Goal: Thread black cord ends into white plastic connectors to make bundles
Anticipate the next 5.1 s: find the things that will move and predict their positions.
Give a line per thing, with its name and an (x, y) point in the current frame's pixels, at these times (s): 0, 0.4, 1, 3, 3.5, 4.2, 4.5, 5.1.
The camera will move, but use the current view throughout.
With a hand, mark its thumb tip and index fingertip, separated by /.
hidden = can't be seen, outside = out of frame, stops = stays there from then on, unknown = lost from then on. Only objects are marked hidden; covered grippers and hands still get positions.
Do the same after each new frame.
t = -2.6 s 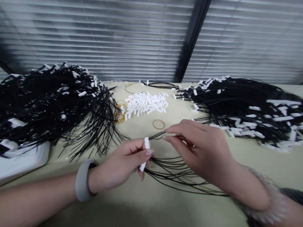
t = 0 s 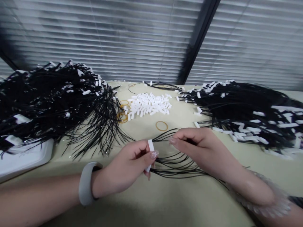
black cord bundle with white connectors: (151, 155) (152, 159) (145, 145) (145, 142) (149, 147) (150, 151) (150, 151) (148, 143)
left hand: (159, 154)/(152, 163) (159, 160)/(154, 172) (151, 142)/(151, 149) (151, 139)/(151, 147) (155, 144)/(155, 153) (156, 148)/(154, 158) (156, 149)/(155, 160) (149, 139)/(151, 148)
right hand: (172, 140)/(176, 152) (167, 148)/(166, 156) (176, 136)/(179, 142) unknown

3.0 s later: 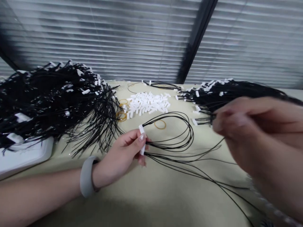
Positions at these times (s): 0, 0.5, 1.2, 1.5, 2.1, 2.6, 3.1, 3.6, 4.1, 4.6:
black cord bundle with white connectors: (143, 139) (147, 144) (148, 147) (148, 148) (146, 140) (142, 137) (143, 137) (143, 137) (143, 138) (148, 144)
left hand: (149, 136)/(149, 143) (153, 141)/(153, 150) (154, 145)/(152, 155) (154, 146)/(153, 156) (148, 136)/(149, 145) (146, 132)/(148, 141) (147, 134)/(147, 144) (145, 133)/(147, 143) (147, 134)/(147, 142) (149, 143)/(149, 153)

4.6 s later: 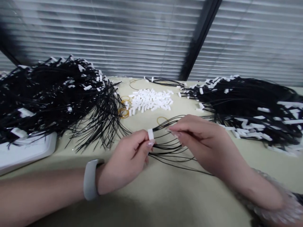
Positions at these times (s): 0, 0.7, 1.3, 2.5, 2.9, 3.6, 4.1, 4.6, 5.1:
black cord bundle with white connectors: (151, 141) (160, 152) (149, 140) (150, 142) (151, 143) (152, 144) (152, 144) (148, 139) (142, 133)
left hand: (152, 140)/(151, 150) (155, 157)/(151, 162) (153, 136)/(154, 146) (154, 138)/(154, 149) (154, 139)/(154, 149) (156, 142)/(155, 153) (157, 142)/(156, 153) (152, 134)/(153, 143) (147, 129)/(148, 137)
right hand: (173, 134)/(167, 134) (170, 144)/(176, 153) (169, 138)/(171, 147) (169, 140)/(175, 150) (170, 140)/(177, 152) (170, 139)/(179, 150) (168, 140)/(171, 148) (186, 122)/(184, 113) unknown

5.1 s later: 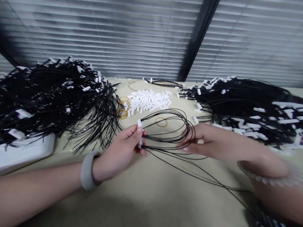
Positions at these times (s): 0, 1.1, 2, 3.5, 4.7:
black cord bundle with white connectors: (141, 133) (139, 130) (139, 130) (135, 129) (144, 134)
left hand: (146, 129)/(147, 137) (143, 126)/(145, 133) (145, 126)/(145, 133) (138, 123)/(142, 131) (147, 130)/(150, 139)

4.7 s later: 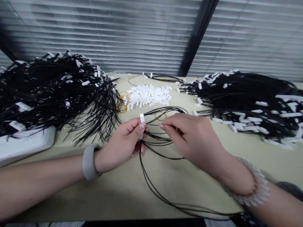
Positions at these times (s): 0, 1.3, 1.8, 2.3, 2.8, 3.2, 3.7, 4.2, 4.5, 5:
black cord bundle with white connectors: (143, 127) (139, 124) (138, 123) (140, 125) (145, 129) (147, 131) (148, 132) (149, 134) (140, 124) (139, 123)
left hand: (146, 123)/(148, 132) (143, 119)/(144, 127) (142, 119)/(143, 127) (145, 121)/(146, 131) (149, 126)/(149, 137) (149, 128)/(149, 140) (151, 130)/(150, 142) (152, 131)/(150, 143) (143, 121)/(145, 132) (142, 119)/(143, 128)
right hand: (166, 127)/(163, 129) (165, 149)/(175, 151) (196, 126)/(203, 134) (217, 98)/(215, 75) (167, 131)/(166, 135) (166, 133)/(166, 139) (165, 131)/(168, 139) (161, 134)/(162, 140) (170, 140)/(178, 145) (168, 147)/(171, 156)

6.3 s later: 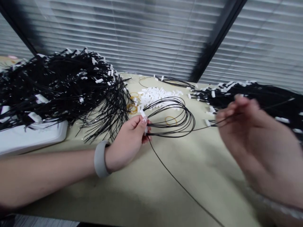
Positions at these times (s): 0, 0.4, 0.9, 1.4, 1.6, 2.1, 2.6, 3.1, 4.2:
black cord bundle with white connectors: (144, 122) (156, 129) (160, 135) (160, 135) (160, 135) (161, 137) (153, 128) (155, 130) (157, 132)
left hand: (149, 119)/(151, 126) (159, 126)/(159, 136) (164, 132)/(163, 143) (164, 132)/(163, 144) (164, 133)/(163, 144) (167, 135)/(162, 147) (159, 125)/(157, 135) (158, 126)/(158, 137) (161, 130)/(160, 142)
right hand: (242, 103)/(238, 101) (192, 137)/(190, 142) (182, 139)/(178, 144) (183, 138)/(179, 146) (182, 138)/(181, 147) (176, 141)/(175, 151) (185, 163)/(178, 170) (219, 122)/(213, 107) (184, 141)/(187, 152)

